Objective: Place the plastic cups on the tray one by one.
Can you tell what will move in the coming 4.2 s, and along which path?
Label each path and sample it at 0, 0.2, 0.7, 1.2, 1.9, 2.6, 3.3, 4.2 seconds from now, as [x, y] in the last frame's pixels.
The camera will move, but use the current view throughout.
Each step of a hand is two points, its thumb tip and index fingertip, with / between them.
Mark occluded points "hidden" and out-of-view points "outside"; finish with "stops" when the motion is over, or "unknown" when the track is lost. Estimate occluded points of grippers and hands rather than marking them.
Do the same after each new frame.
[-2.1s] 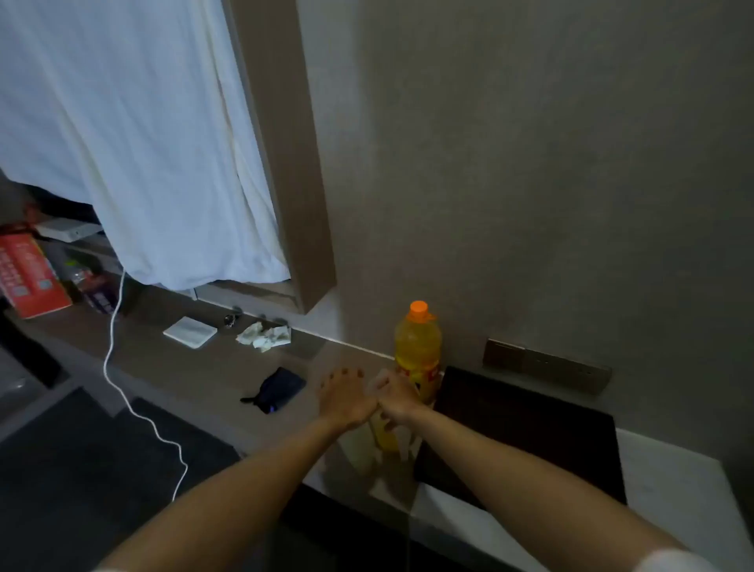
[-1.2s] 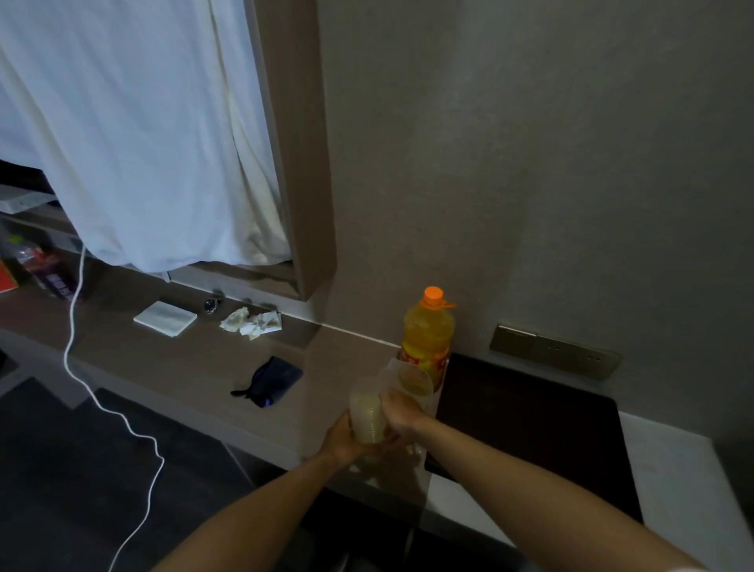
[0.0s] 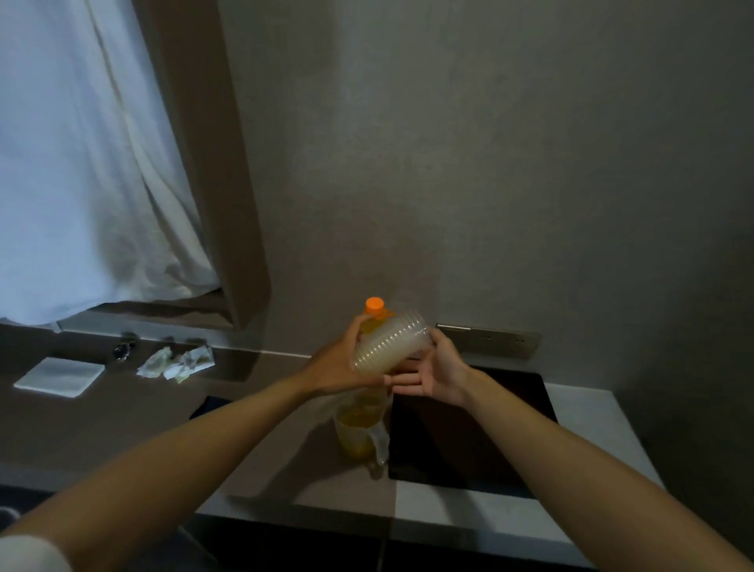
stack of clear plastic cups: [379, 356] [394, 368] [412, 371] [410, 371] [394, 366] [395, 371] [402, 377] [422, 412]
clear plastic cup: hidden hidden hidden hidden [437, 360] hidden hidden [411, 358]
left hand: [391, 383]/[379, 314] [420, 391]/[418, 307] [437, 382]/[445, 315] [438, 371]/[446, 315] [418, 366]/[419, 314] [416, 369]/[412, 323] [428, 371]/[418, 326] [446, 396]/[425, 351]
right hand: [422, 328]/[392, 351] [441, 330]/[411, 355] [460, 312]/[445, 334] [451, 316]/[444, 326] [427, 351]/[438, 340] [406, 352]/[409, 356] [444, 323]/[433, 348] [461, 324]/[464, 339]

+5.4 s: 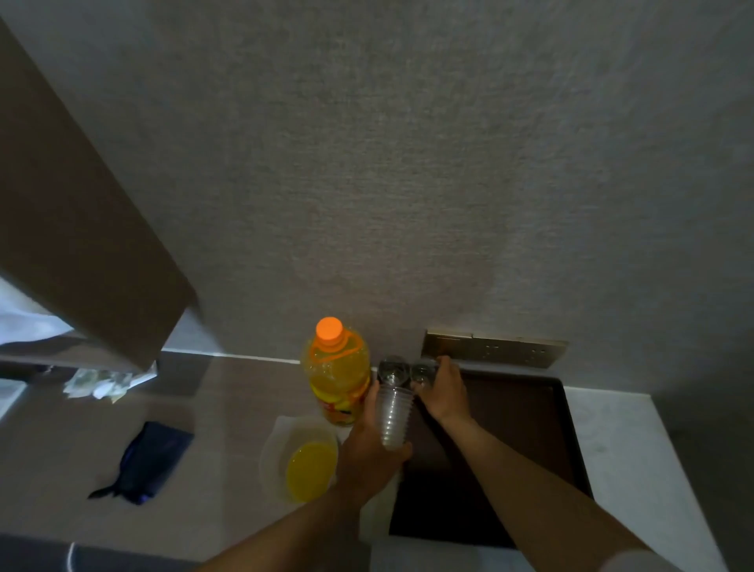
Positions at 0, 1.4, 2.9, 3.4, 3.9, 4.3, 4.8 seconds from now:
stack of clear plastic cups: [386, 458] [405, 502] [412, 475] [413, 486] [413, 500] [426, 492] [448, 475]
clear plastic cup: hidden [451, 402] [474, 382] stops
clear plastic cup: hidden hidden hidden hidden [445, 430] [493, 410] [508, 395]
left hand: [410, 453]/[378, 379] [442, 496]/[418, 415] [445, 467]/[419, 397] [450, 478]/[431, 412] [453, 493]/[439, 423] [464, 482]/[445, 417] [481, 464]/[456, 406]
right hand: [408, 384]/[430, 366] [467, 381]/[468, 397] [462, 394]/[502, 377] [440, 397]/[448, 406] [442, 418]/[445, 421] [508, 396]/[505, 412] [498, 410]/[516, 390]

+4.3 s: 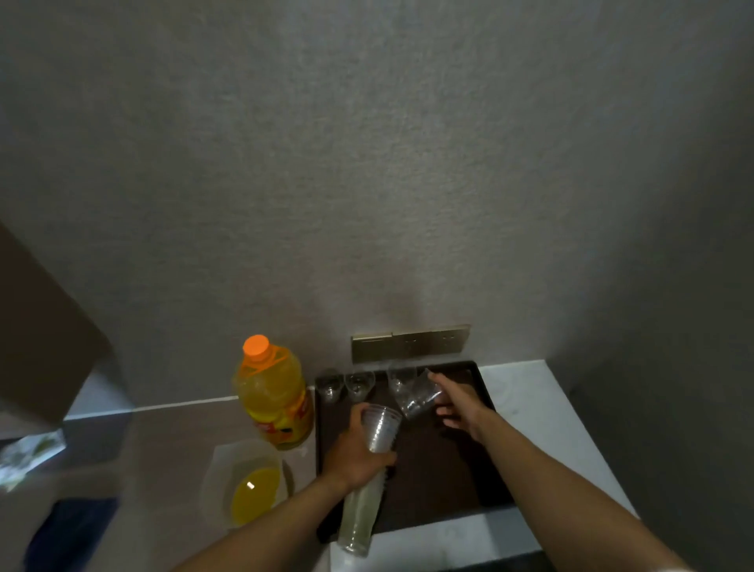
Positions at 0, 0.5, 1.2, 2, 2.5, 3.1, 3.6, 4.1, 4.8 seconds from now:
stack of clear plastic cups: [369, 478] [387, 459] [390, 455] [388, 456] [375, 465] [386, 477] [395, 467] stops
clear plastic cup: [419, 395] [433, 384] [430, 378] stops
clear plastic cup: hidden hidden hidden hidden [394, 410] [441, 410] [466, 391] [464, 376] [465, 374]
left hand: [400, 459]/[376, 407] [413, 441]/[386, 397] [415, 438]/[386, 397] [413, 438]/[389, 395] [405, 450]/[383, 403] [416, 465]/[400, 418] [423, 455]/[403, 410] [425, 447]/[404, 406] [423, 448]/[403, 407]
right hand: [427, 377]/[428, 393] [425, 396]/[439, 376] [423, 385]/[440, 359] [426, 377]/[434, 368] [385, 391]/[393, 403] [446, 382]/[456, 406] [456, 380]/[475, 383] [453, 375]/[471, 368] [456, 381]/[479, 362]

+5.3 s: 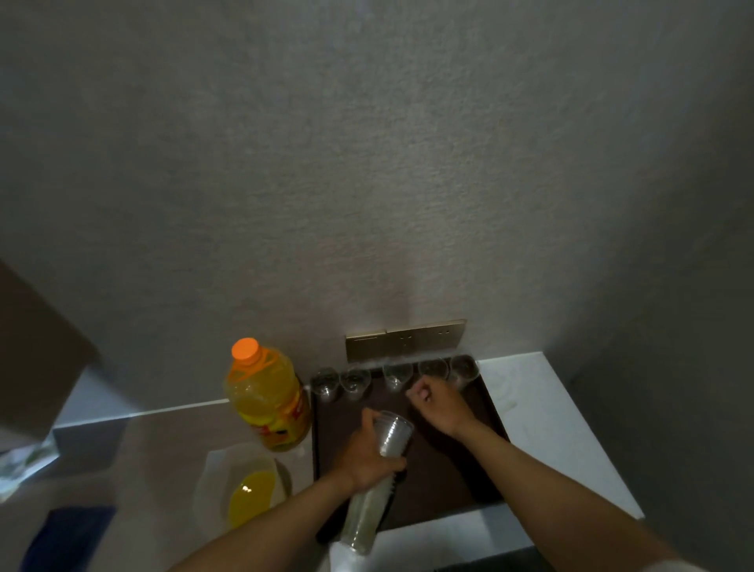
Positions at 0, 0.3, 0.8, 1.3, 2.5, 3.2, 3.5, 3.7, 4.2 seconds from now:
stack of clear plastic cups: [376, 481] [361, 498] [340, 506] [314, 505] [298, 508] [320, 507] [334, 510] [332, 514] [323, 506]
clear plastic cup: hidden hidden [358, 447] [346, 419] [324, 416] stops
clear plastic cup: hidden hidden hidden hidden hidden hidden [357, 455] [372, 437] [365, 413]
left hand: [407, 466]/[384, 423] [394, 479]/[372, 436] [372, 484]/[349, 441] [344, 480]/[319, 439] [326, 481]/[297, 443] [352, 487]/[334, 444] [368, 500]/[351, 448] [364, 502]/[346, 445] [355, 484]/[333, 430]
right hand: [408, 394]/[413, 400] [373, 413]/[390, 440] [347, 428]/[360, 437] [350, 395]/[359, 405] [309, 427]/[338, 396] [324, 440]/[336, 446] [350, 444]/[356, 447] [372, 411]/[376, 420] [354, 434]/[362, 400]

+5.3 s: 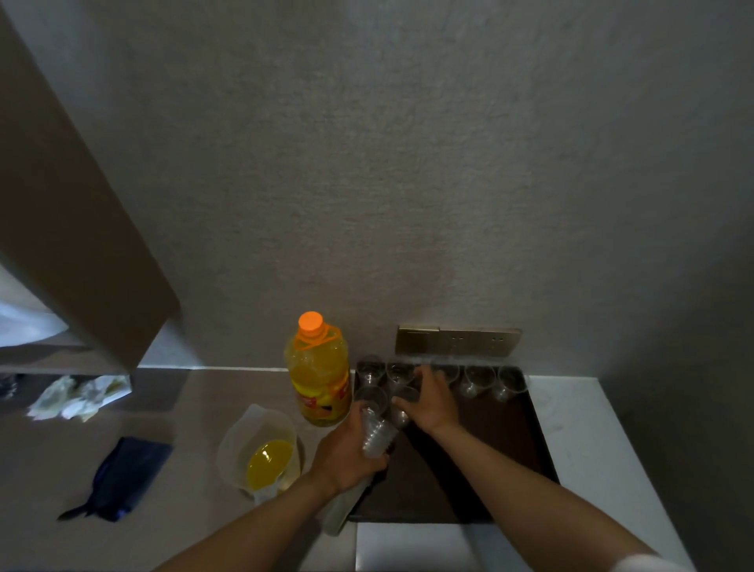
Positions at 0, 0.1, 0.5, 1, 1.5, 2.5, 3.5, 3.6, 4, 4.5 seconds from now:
stack of clear plastic cups: [359, 472] [358, 471] [357, 478] [362, 492] [380, 480] [397, 466] [390, 467] [394, 471] [432, 468] [459, 474]
clear plastic cup: hidden hidden [384, 434] [421, 431] [449, 409] [444, 400] stops
clear plastic cup: hidden hidden hidden hidden hidden hidden hidden hidden [463, 431] [493, 424]
left hand: [390, 459]/[372, 407] [391, 459]/[371, 409] [391, 470]/[373, 425] [401, 484]/[383, 435] [417, 465]/[393, 422] [433, 450]/[409, 406] [426, 464]/[424, 418] [431, 467]/[428, 426] [470, 463]/[468, 429] [495, 465]/[479, 437]
right hand: [393, 400]/[410, 380] [388, 394]/[397, 389] [371, 423]/[379, 423] [430, 409]/[436, 415] [439, 415]/[451, 392] [427, 410]/[449, 385] [412, 408]/[421, 431] [414, 412]/[426, 435] [449, 410]/[455, 425] [486, 396]/[483, 411]

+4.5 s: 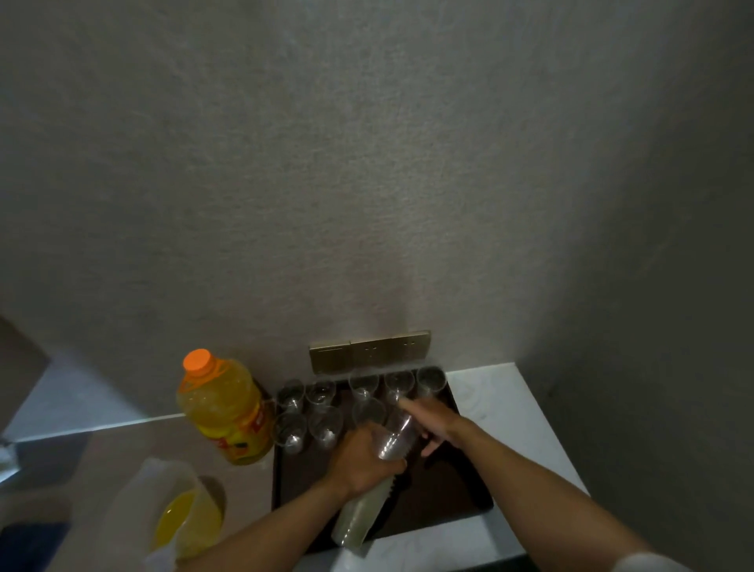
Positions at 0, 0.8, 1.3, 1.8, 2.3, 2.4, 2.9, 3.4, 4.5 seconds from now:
stack of clear plastic cups: [373, 487] [356, 484] [353, 482] [354, 468] [349, 476] [346, 481] [347, 490] [348, 494] [340, 495]
clear plastic cup: [402, 429] [402, 409] [402, 412] stops
clear plastic cup: hidden hidden hidden hidden [369, 437] [375, 437] [431, 440] [439, 421] [431, 414]
left hand: [405, 470]/[392, 445] [389, 461]/[371, 433] [388, 457]/[371, 428] [390, 456]/[383, 415] [387, 461]/[363, 396] [388, 466]/[366, 398] [391, 468]/[366, 405] [391, 472]/[366, 414] [380, 480]/[360, 421]
right hand: [396, 402]/[399, 417] [391, 426]/[401, 396] [389, 422]/[410, 389] [386, 398]/[396, 409] [366, 421]/[376, 433] [378, 416]/[381, 430] [445, 412]/[445, 430] [427, 426]/[449, 405] [412, 417]/[442, 387]

